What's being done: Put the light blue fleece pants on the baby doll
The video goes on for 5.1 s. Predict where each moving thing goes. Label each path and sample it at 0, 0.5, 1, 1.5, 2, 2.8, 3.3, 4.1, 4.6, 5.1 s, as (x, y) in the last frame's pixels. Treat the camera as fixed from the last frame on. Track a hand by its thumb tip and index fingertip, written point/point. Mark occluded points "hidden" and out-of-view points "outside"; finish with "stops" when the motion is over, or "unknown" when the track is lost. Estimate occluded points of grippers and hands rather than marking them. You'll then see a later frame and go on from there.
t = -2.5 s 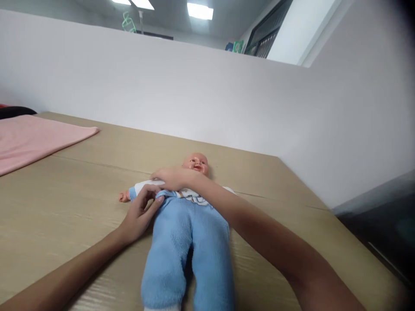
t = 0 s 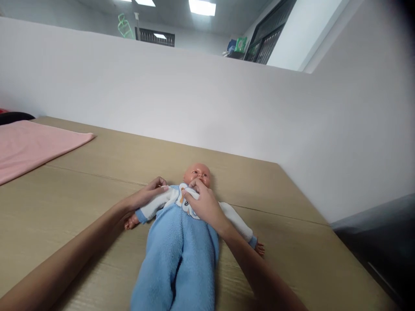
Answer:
baby doll in white top: (190, 208) (193, 210) (193, 213) (193, 213) (191, 216) stops
light blue fleece pants: (182, 245) (191, 246) (190, 247) (189, 248) (186, 251) (185, 255) (185, 254) (186, 255) stops
left hand: (169, 191)/(167, 190) (166, 202)/(168, 196) (148, 207)/(143, 199) (218, 210)/(215, 204) (224, 215)/(225, 215) (220, 211)/(214, 210) (216, 202)/(211, 204) (204, 199)/(210, 197) (211, 202)/(211, 199) (167, 216)/(164, 218)
right hand: (183, 189)/(190, 190) (192, 195)/(198, 197) (237, 230)/(241, 223) (253, 225)/(258, 212) (214, 215)/(221, 209) (232, 215)/(227, 220) unknown

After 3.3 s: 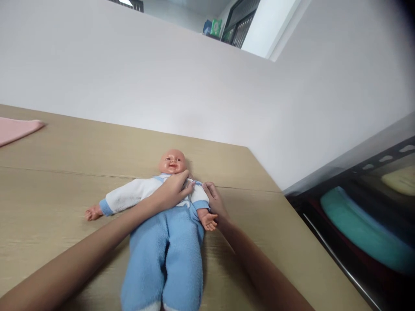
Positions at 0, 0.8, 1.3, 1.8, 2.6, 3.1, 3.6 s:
left hand: (194, 184)/(189, 186) (182, 183)/(188, 181) (189, 185)/(189, 182) (144, 204)/(142, 206) (129, 310)/(135, 274) outside/(134, 305) outside/(143, 293)

